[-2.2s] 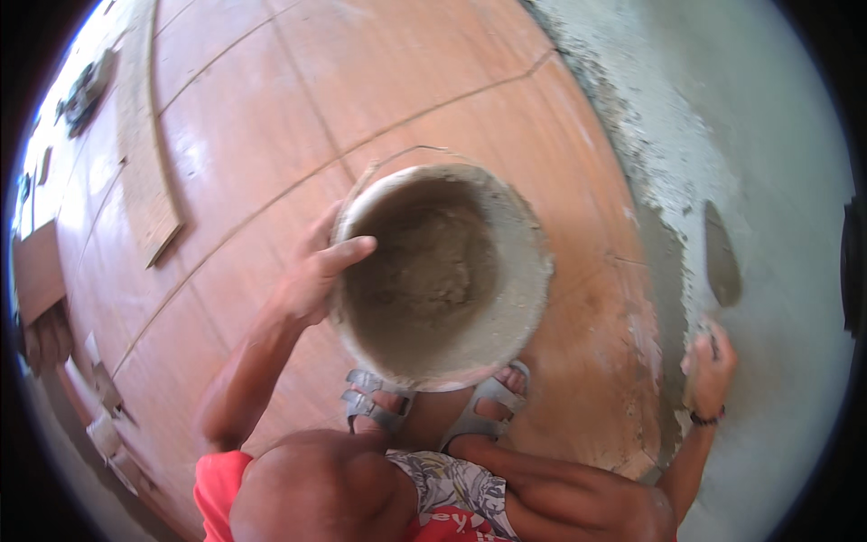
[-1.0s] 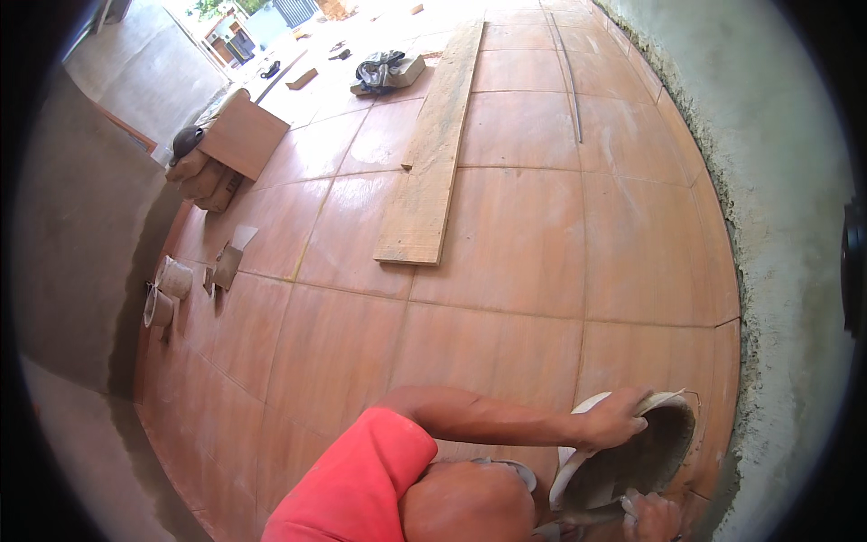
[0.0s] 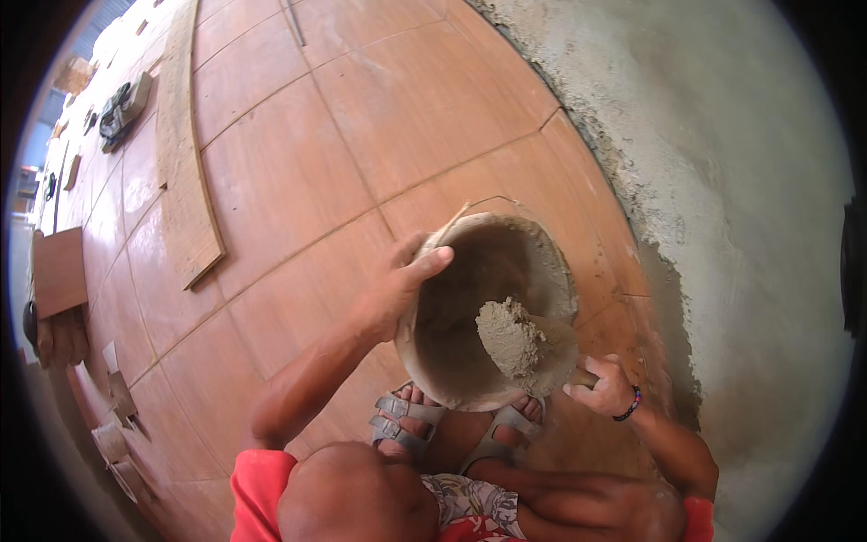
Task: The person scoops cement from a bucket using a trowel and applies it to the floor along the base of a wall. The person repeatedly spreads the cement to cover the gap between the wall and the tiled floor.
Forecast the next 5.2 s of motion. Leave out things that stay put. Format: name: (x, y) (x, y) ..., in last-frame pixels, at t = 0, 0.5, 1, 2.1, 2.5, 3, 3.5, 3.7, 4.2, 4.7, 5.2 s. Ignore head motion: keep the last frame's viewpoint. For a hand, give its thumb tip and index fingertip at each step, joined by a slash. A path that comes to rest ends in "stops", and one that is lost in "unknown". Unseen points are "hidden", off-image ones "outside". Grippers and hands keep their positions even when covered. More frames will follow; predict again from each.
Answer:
white cement bucket: (486, 312) (470, 313) (465, 312) (473, 309) (472, 308) (476, 309) (476, 310) (471, 310) stops
wooden-handled trowel: (539, 354) (611, 312) (617, 285) (672, 306) (688, 318) (624, 294) (652, 266) (663, 272) (655, 284) (691, 328) (669, 257)
left hand: (450, 247)/(455, 243) (399, 263)/(410, 246) (393, 264)/(401, 246) (403, 264)/(415, 243) (406, 263)/(415, 245) (406, 261)/(418, 243) (405, 261)/(416, 242) (404, 262)/(415, 245) (406, 260)/(417, 244) (407, 259)/(420, 251) (408, 258)/(421, 252)
right hand: (570, 389)/(568, 361) (602, 353)/(613, 343) (601, 329)/(603, 322) (657, 341)/(660, 327) (664, 358)/(671, 344) (611, 336)/(623, 323) (639, 299)/(642, 286) (651, 312)/(654, 297) (643, 324)/(642, 311) (681, 373)/(683, 362) (665, 297)/(665, 290)

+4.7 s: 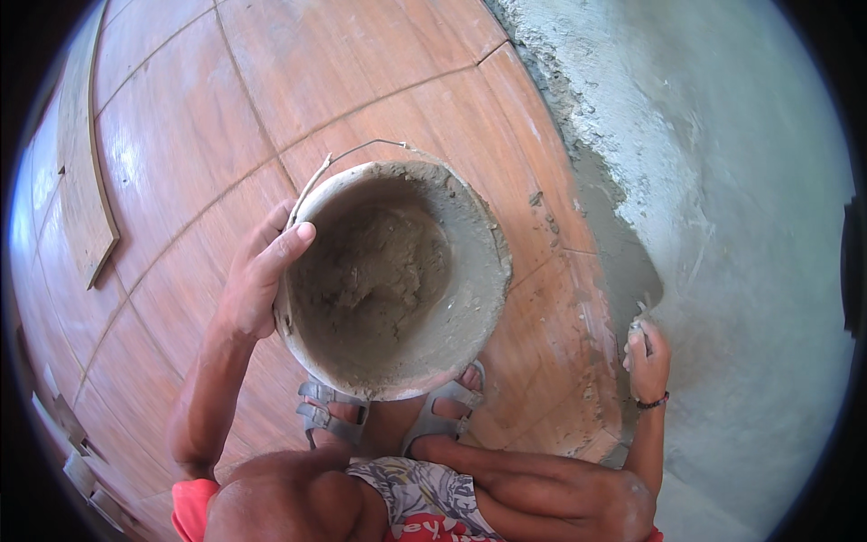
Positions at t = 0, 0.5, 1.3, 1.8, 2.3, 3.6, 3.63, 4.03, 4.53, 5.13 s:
wooden-handled trowel: (641, 289) (623, 214) (563, 301) (554, 250) (541, 246) (626, 249) (615, 250) (630, 223) (641, 261) (665, 266)
left hand: (309, 221)/(327, 207) (310, 221)/(328, 208) (306, 226)/(323, 194) (298, 224)/(315, 198) (299, 225)/(314, 200) (305, 226)/(323, 206) (304, 227)/(323, 206) (307, 225)/(325, 210) (308, 223)/(327, 206) (305, 244)/(321, 208)
right hand: (632, 335)/(632, 322) (619, 257)/(616, 248) (553, 335)/(562, 324) (540, 289)/(551, 278) (529, 286)/(539, 274) (610, 294)/(607, 278) (603, 295)/(601, 278) (626, 263)/(620, 254) (628, 316)/(626, 297) (653, 315)/(649, 303)

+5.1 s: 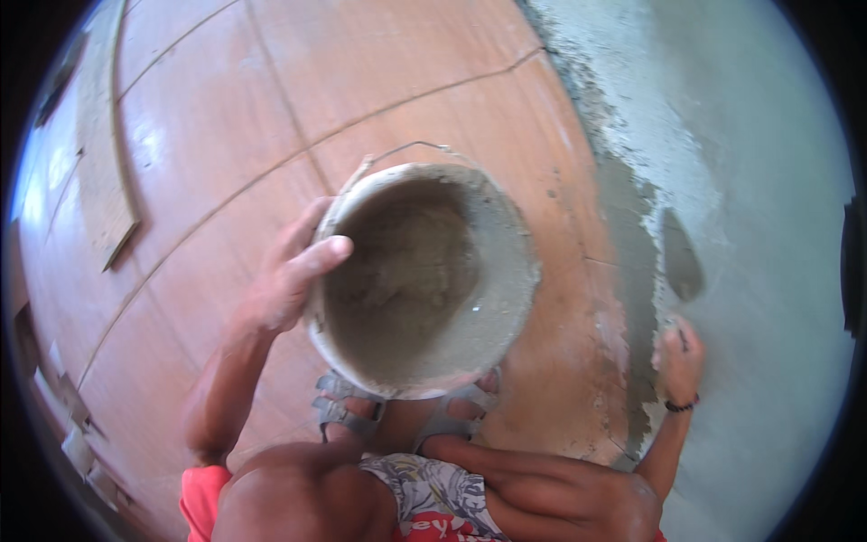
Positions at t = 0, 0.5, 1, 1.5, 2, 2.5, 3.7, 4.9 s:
white cement bucket: (424, 280) (436, 294) (465, 321) (470, 306) (470, 299) (487, 292) (428, 287) (428, 286)
wooden-handled trowel: (683, 282) (527, 315) (531, 257) (477, 325) (490, 329) (493, 345) (576, 211) (638, 241)
left hand: (345, 240)/(358, 205) (396, 261)/(404, 216) (489, 286)/(493, 237) (490, 249)/(494, 226) (470, 237)/(470, 225) (488, 236)/(479, 216) (353, 274)/(342, 222) (355, 275)/(346, 222)
right hand: (669, 330)/(665, 317) (607, 353)/(595, 317) (560, 265)/(559, 232) (500, 344)/(497, 311) (542, 342)/(536, 313) (523, 370)/(521, 346) (552, 253)/(560, 245) (614, 274)/(621, 266)

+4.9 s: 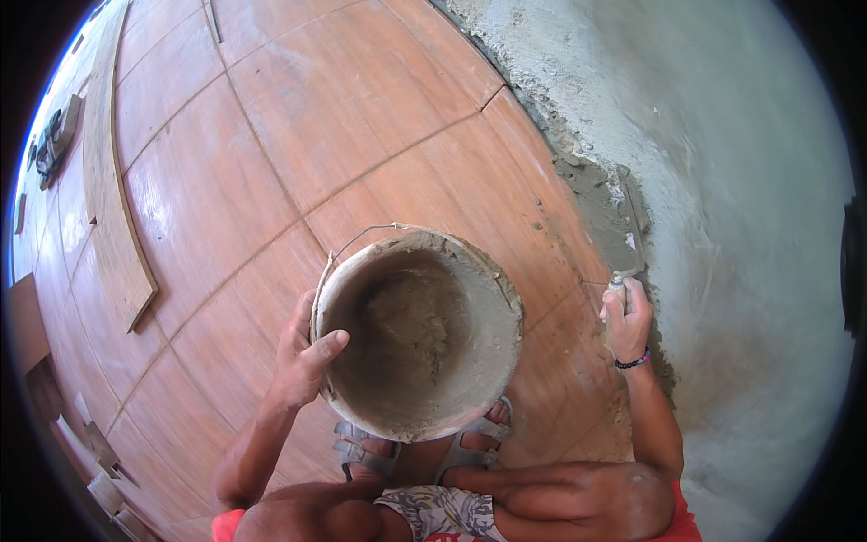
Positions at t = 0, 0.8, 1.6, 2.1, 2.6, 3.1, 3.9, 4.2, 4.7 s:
wooden-handled trowel: (627, 255) (585, 199) (638, 238) (615, 245) (667, 258) (598, 202) (602, 242) (638, 248) (661, 253)
right hand: (607, 293)/(614, 283) (584, 233)/(578, 231) (617, 287)/(617, 274) (616, 281)/(613, 276) (648, 313)/(647, 297) (591, 243)/(592, 235) (599, 284)/(596, 273) (640, 289)/(639, 276) (645, 318)/(648, 294)

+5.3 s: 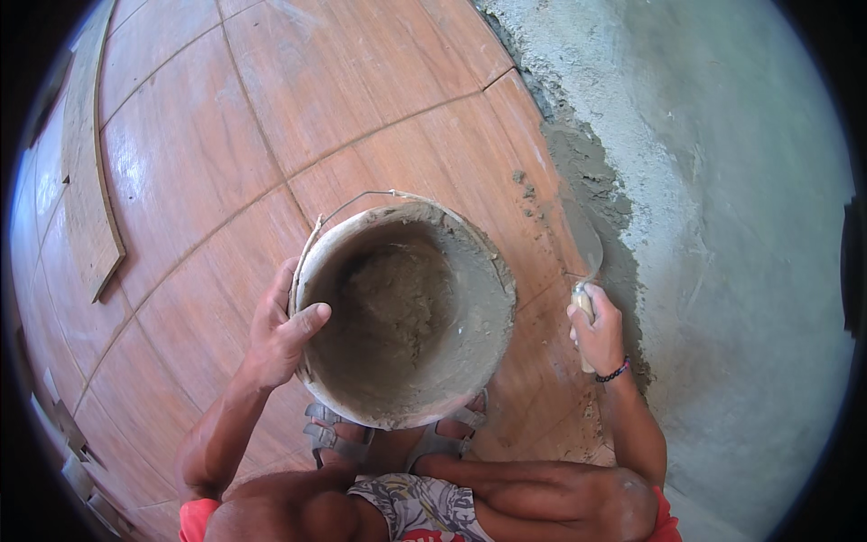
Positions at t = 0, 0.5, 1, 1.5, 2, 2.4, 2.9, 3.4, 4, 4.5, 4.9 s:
wooden-handled trowel: (585, 257) (646, 249) (562, 229) (620, 199) (592, 224) (588, 173) (631, 239) (536, 260) (547, 230) (526, 207) (556, 203)
right hand: (571, 311)/(577, 295) (641, 301)/(640, 281) (558, 283)/(566, 259) (616, 246)/(616, 229) (579, 276)/(584, 249) (580, 220)/(581, 203) (603, 296)/(614, 268) (533, 307)/(541, 286) (525, 277)/(540, 255) (514, 254)/(525, 237) (544, 259)/(559, 232)

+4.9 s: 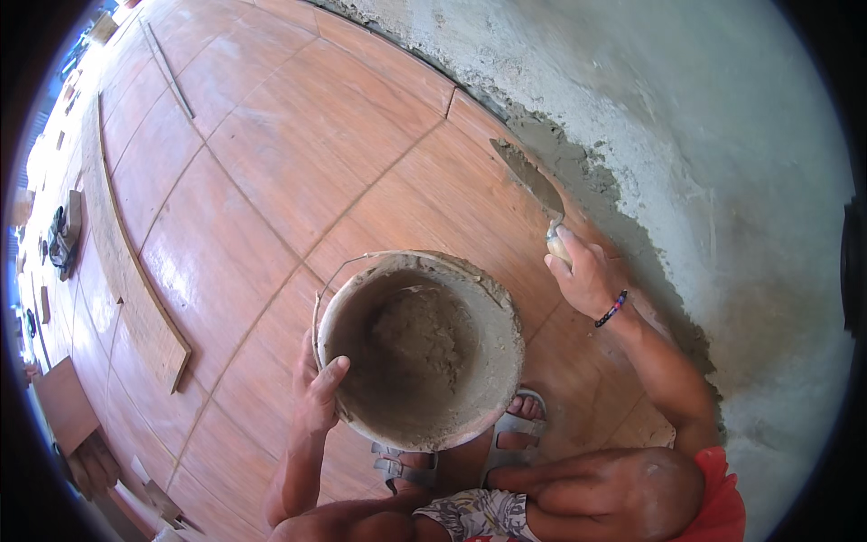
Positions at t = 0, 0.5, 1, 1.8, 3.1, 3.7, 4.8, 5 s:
white cement bucket: (420, 350) (417, 350) (418, 350) (417, 350) (417, 350) (416, 350) (363, 338) (365, 333)
wooden-handled trowel: (545, 198) (616, 176) (600, 206) (635, 232) (642, 218) (653, 236) (456, 303) (443, 327)
left hand: (347, 358)/(335, 317) (350, 356)/(339, 314) (350, 355)/(341, 315) (348, 356)/(339, 313) (349, 355)/(339, 313) (348, 355)/(340, 313) (366, 330)/(368, 267) (378, 327)/(384, 264)
right hand: (551, 257)/(558, 225) (622, 238)/(616, 214) (612, 251)/(605, 238) (644, 279)/(639, 258) (650, 285)/(643, 257) (670, 283)/(665, 265) (497, 293)/(472, 270) (487, 318)/(465, 300)

